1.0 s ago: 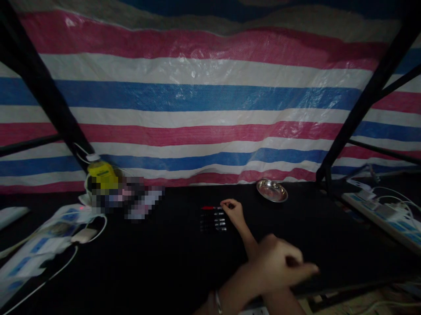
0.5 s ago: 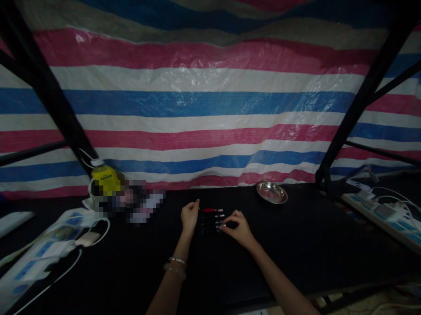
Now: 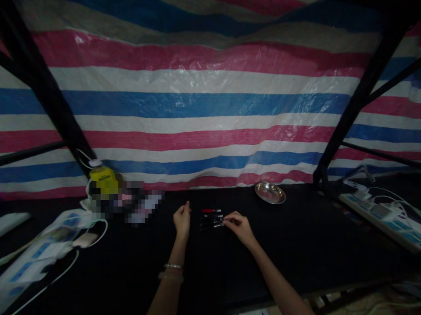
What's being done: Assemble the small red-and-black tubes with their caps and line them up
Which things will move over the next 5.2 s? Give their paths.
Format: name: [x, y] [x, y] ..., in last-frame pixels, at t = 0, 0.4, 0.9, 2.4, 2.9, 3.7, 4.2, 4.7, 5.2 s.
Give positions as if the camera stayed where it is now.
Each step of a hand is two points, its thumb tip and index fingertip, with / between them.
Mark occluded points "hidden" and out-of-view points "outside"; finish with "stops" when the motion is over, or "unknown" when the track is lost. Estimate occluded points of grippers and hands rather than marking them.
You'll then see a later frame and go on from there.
black pen-like tube: [212, 227] [223, 197] [212, 211] [216, 233] [215, 231] stops
black pen-like tube: [210, 223] [210, 223] [210, 223] [210, 223] [210, 223] [210, 223] [214, 223] [217, 205] [231, 205]
left hand: [188, 202]/[189, 212] [196, 202]/[197, 206] [213, 210]/[209, 206] [213, 226]/[212, 228] [212, 224]/[210, 227] [210, 215]/[206, 219] [197, 211]/[196, 218] [195, 209]/[193, 212] [203, 212]/[198, 204]
right hand: [223, 222]/[223, 220] [227, 203]/[225, 205] [220, 215]/[220, 219] [239, 212]/[236, 204] [238, 212]/[235, 205] [221, 218]/[223, 218] [219, 224]/[221, 220] [225, 210]/[226, 208] [233, 203]/[231, 210]

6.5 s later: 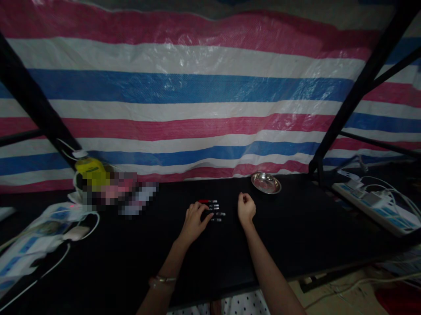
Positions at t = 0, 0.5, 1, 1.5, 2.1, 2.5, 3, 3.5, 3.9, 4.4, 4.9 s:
black pen-like tube: [210, 208] [210, 208] [210, 208] [209, 208] [216, 199] [222, 194] [220, 199] [210, 202] stops
left hand: [212, 213]/[210, 210] [211, 215]/[209, 213] [209, 215]/[207, 214] [207, 215]/[206, 214] [206, 211]/[204, 211] [204, 207]/[202, 203] [206, 207]/[200, 195] [207, 209]/[208, 203] stops
right hand: [242, 193]/[240, 199] [236, 198]/[234, 198] [219, 207]/[219, 205] [218, 208]/[218, 205] [226, 196]/[225, 196] [230, 195]/[230, 194] [226, 198]/[225, 197] [222, 201]/[221, 200] [222, 201]/[221, 199] [223, 202]/[221, 198] [232, 192]/[231, 193]

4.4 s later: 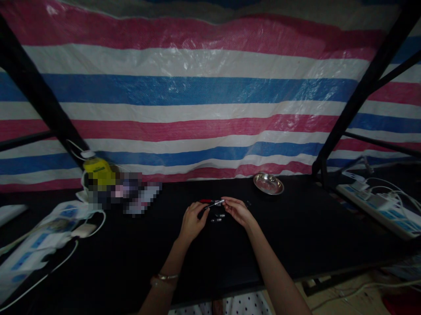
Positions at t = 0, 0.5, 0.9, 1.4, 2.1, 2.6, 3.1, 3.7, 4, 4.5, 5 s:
black pen-like tube: [211, 205] [211, 205] [211, 205] [211, 205] [211, 205] [212, 206] [213, 197] [222, 191] [212, 199] [211, 202] [211, 202]
left hand: [208, 209]/[211, 206] [207, 209]/[210, 204] [208, 211]/[211, 207] [205, 213]/[210, 208] [204, 213]/[209, 209] [204, 213]/[208, 210] [205, 210]/[207, 208] [203, 206]/[201, 199] [205, 206]/[200, 193] [205, 206]/[206, 202] [204, 207]/[206, 201]
right hand: [225, 202]/[223, 198] [234, 192]/[232, 194] [234, 197]/[231, 197] [232, 200]/[231, 201] [222, 207]/[218, 203] [222, 208]/[220, 204] [224, 199]/[223, 198] [228, 197]/[227, 196] [222, 202]/[220, 202] stops

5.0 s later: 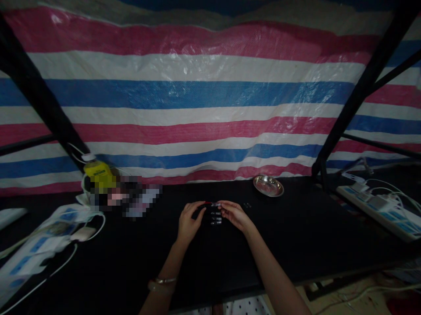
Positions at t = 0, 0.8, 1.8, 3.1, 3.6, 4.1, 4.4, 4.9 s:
red pen-like tube: [209, 204] [209, 204] [209, 204] [209, 204] [213, 205] [215, 195] [217, 194] [212, 201]
left hand: [204, 209]/[206, 203] [204, 209]/[208, 204] [203, 210]/[205, 207] [201, 212]/[207, 209] [201, 213]/[207, 210] [201, 210]/[205, 208] [200, 207]/[202, 204] [204, 208]/[198, 195]
right hand: [222, 205]/[219, 202] [223, 202]/[221, 204] [229, 199]/[228, 197] [225, 209]/[216, 202] [223, 208]/[220, 202] [223, 201]/[221, 199] [222, 202]/[221, 201] [220, 206]/[217, 206]

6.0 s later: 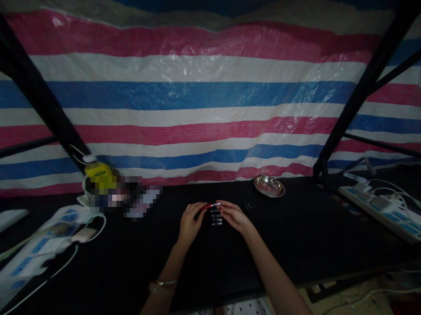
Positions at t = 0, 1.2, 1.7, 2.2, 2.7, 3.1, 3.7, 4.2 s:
right hand: [221, 208]/[219, 202] [234, 200]/[232, 196] [234, 200]/[231, 197] [236, 200]/[234, 196] [237, 201]/[236, 197] [226, 207]/[224, 199] [231, 208]/[226, 201] [232, 206]/[232, 200]

